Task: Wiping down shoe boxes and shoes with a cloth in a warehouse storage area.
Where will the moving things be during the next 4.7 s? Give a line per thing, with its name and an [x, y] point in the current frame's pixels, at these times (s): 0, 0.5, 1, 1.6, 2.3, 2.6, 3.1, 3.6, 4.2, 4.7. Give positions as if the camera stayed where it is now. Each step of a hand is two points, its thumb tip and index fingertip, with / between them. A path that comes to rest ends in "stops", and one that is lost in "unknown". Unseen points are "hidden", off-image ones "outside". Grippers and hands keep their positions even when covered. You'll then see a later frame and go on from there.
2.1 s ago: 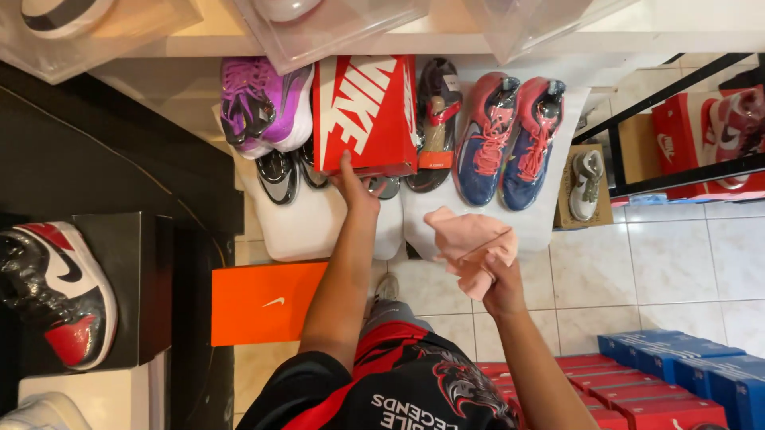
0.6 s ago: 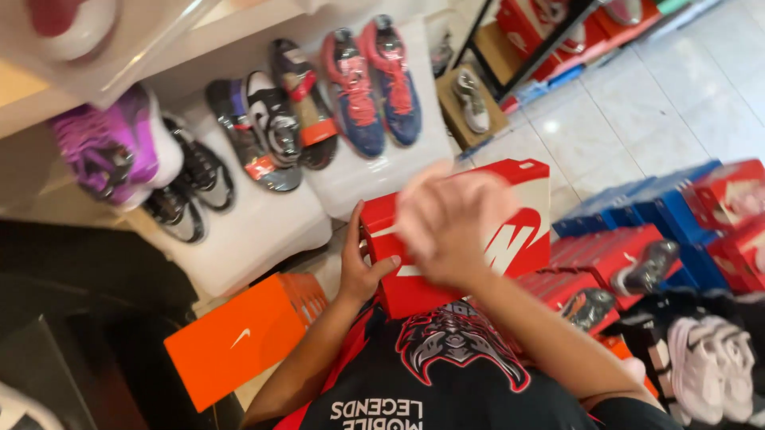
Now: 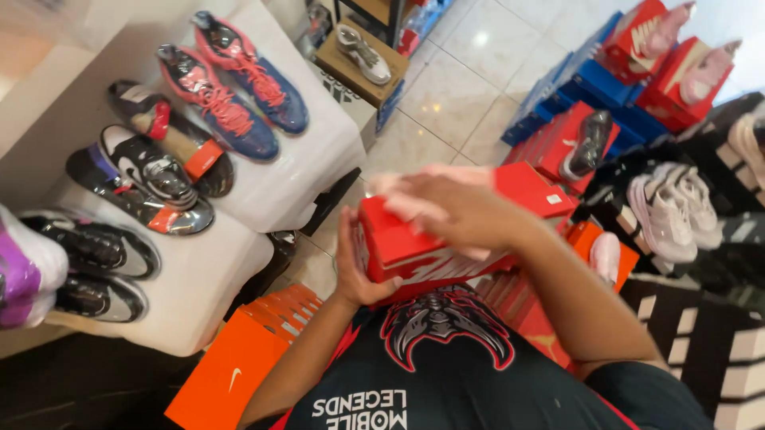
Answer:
red Nike shoe box: [460, 233] [495, 239] [477, 239] [422, 194] [382, 174] [383, 200] [379, 160] [402, 129] [399, 142] [397, 123]
pink cloth: [424, 201] [448, 219] [441, 205] [524, 116] [395, 207] [465, 122] [474, 86] [533, 100] [478, 58] [454, 132]
left hand: [402, 285]/[345, 211] [425, 286]/[370, 202] [406, 274]/[360, 198] [364, 224]/[313, 178] [319, 221]/[267, 183] [295, 222]/[293, 188] [310, 199]/[318, 184] [326, 177]/[344, 168] [336, 182]/[361, 179] [329, 179]/[352, 173]
right hand: [421, 217]/[403, 187] [438, 232]/[418, 195] [435, 251]/[423, 207] [440, 188]/[441, 155] [385, 239]/[373, 208] [457, 142]/[445, 84] [478, 100]/[464, 83] [454, 169]/[449, 127] [429, 163]/[437, 116] [434, 180]/[451, 148]

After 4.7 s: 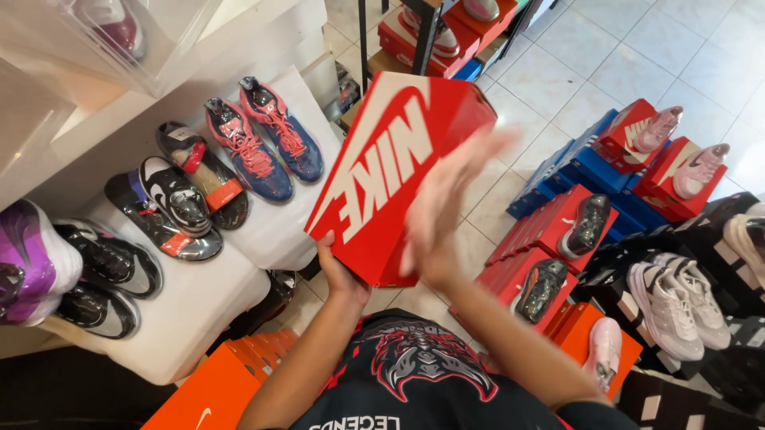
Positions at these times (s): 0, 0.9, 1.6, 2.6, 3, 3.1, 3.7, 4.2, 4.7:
red Nike shoe box: [394, 177] [403, 207] [409, 238] [392, 182] [356, 195] [361, 205] [360, 249] [275, 325] [199, 360]
pink cloth: [448, 191] [477, 206] [456, 128] [389, 235] [435, 237] [419, 271] [427, 262] [261, 341] [197, 316]
left hand: [327, 217]/[351, 215] [373, 233]/[358, 186] [380, 259]/[374, 219] [339, 204]/[356, 197] [312, 227]/[334, 215] [308, 242]/[334, 229] [325, 288]/[358, 264] [265, 345]/[298, 316] [189, 382]/[229, 355]
right hand: [426, 232]/[444, 205] [455, 223]/[449, 194] [413, 197]/[395, 167] [384, 296]/[366, 277] [423, 298]/[416, 275] [439, 335]/[413, 301] [420, 275]/[402, 271] [314, 385]/[265, 341] [250, 389]/[215, 348]

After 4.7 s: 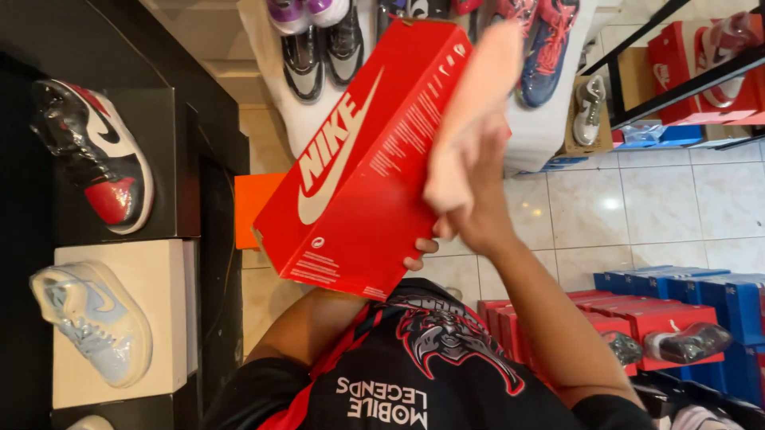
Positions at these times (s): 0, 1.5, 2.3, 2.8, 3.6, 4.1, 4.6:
red Nike shoe box: [371, 161] [372, 138] [345, 184] [318, 201] [289, 212] stops
pink cloth: [472, 119] [443, 87] [436, 148] [389, 196] [393, 221] [358, 234] [358, 230]
left hand: [357, 170]/[386, 178] [298, 234]/[262, 237] [291, 244]/[290, 241] [270, 225]/[267, 232] [233, 224]/[235, 231] stops
right hand: [449, 209]/[456, 156] [434, 137]/[406, 78] [435, 129]/[427, 150] [366, 206]/[365, 198] [392, 220]/[385, 214] [361, 242]/[350, 228] [361, 236]/[353, 224]

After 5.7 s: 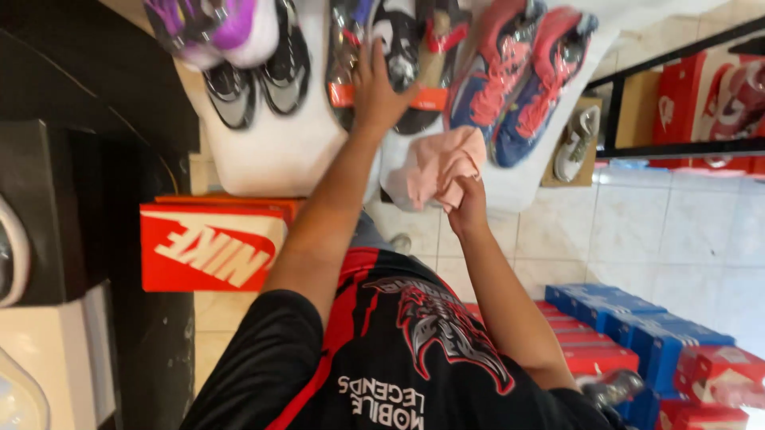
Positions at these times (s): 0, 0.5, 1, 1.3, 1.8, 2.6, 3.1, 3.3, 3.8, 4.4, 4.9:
pink cloth: [440, 167] [442, 132] [492, 212] [465, 260] [412, 242] [405, 304] [355, 266] [397, 227] [332, 321] [392, 309] [382, 252]
black and white Nike sneaker: [396, 42] [381, 48] [440, 278] [424, 321] [314, 409] outside outside outside outside outside outside
left hand: [419, 86]/[380, 41] [404, 120]/[370, 67] [423, 259]/[406, 216] [400, 283]/[405, 246] [319, 305]/[328, 264] [289, 355]/[285, 290] [342, 314]/[334, 271] [328, 348]/[318, 304] [306, 344]/[296, 300] [333, 367]/[334, 323] [324, 361]/[319, 316]
right hand: [455, 181]/[455, 160] [448, 155]/[446, 142] [457, 240]/[449, 227] [472, 232]/[492, 236] [391, 266]/[372, 250] [401, 322]/[381, 319] [350, 334]/[325, 283] [374, 252]/[379, 214] [330, 366]/[333, 322] [334, 336]/[388, 288] [374, 269]/[376, 234]

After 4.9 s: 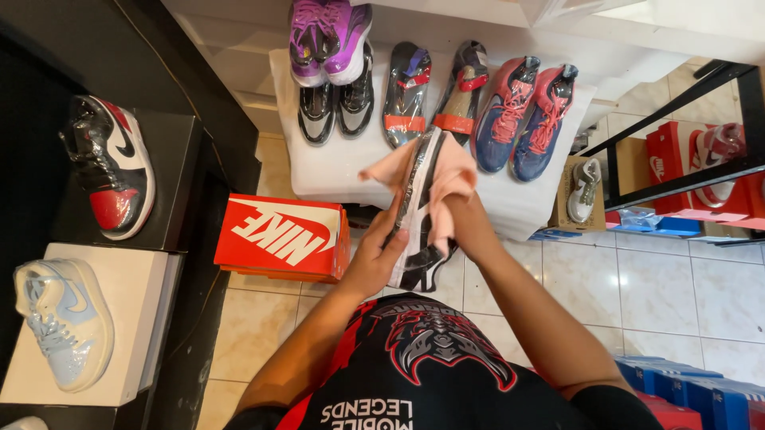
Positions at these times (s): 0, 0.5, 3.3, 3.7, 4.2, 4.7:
pink cloth: [442, 179] [469, 179] [490, 227] [468, 229] [501, 219] [564, 274]
black and white Nike sneaker: [422, 213] [433, 234] [475, 184] [460, 177] [457, 206] [526, 207]
left hand: [404, 234]/[403, 195] [407, 239]/[411, 203] [472, 245]/[447, 176] [449, 242]/[423, 173] [450, 244]/[446, 186] [481, 250]/[460, 191]
right hand: [436, 191]/[437, 167] [472, 162]/[443, 186] [490, 223]/[505, 199] [471, 208]/[512, 158] [481, 234]/[517, 134] [642, 202]/[594, 226]

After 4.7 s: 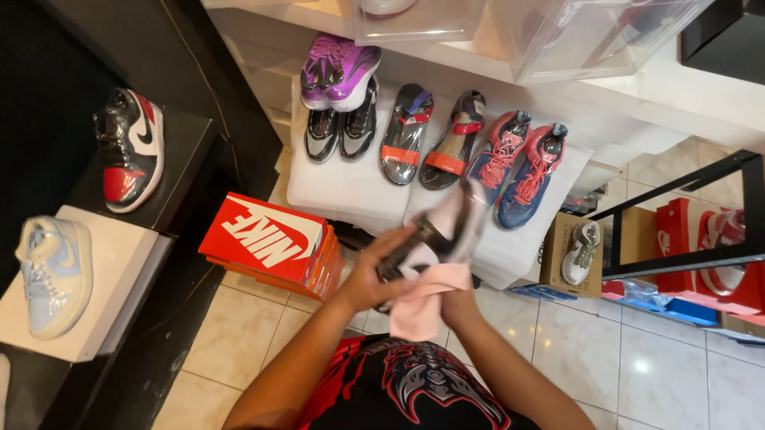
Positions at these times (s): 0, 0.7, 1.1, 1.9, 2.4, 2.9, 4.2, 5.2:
pink cloth: [427, 299] [431, 283] [312, 253] [322, 254] [283, 281] [321, 290] outside outside
black and white Nike sneaker: [436, 239] [382, 285] [290, 251] [265, 232] [268, 234] [262, 227] hidden hidden
left hand: [407, 277]/[401, 219] [345, 310]/[372, 262] [270, 276]/[288, 237] [249, 244]/[266, 219] [246, 234]/[273, 223] [238, 232]/[268, 218] outside outside
right hand: [501, 243]/[464, 259] [422, 274]/[424, 272] [286, 234]/[305, 230] [316, 244]/[330, 239] [270, 285]/[273, 263] [319, 294]/[315, 283] outside outside

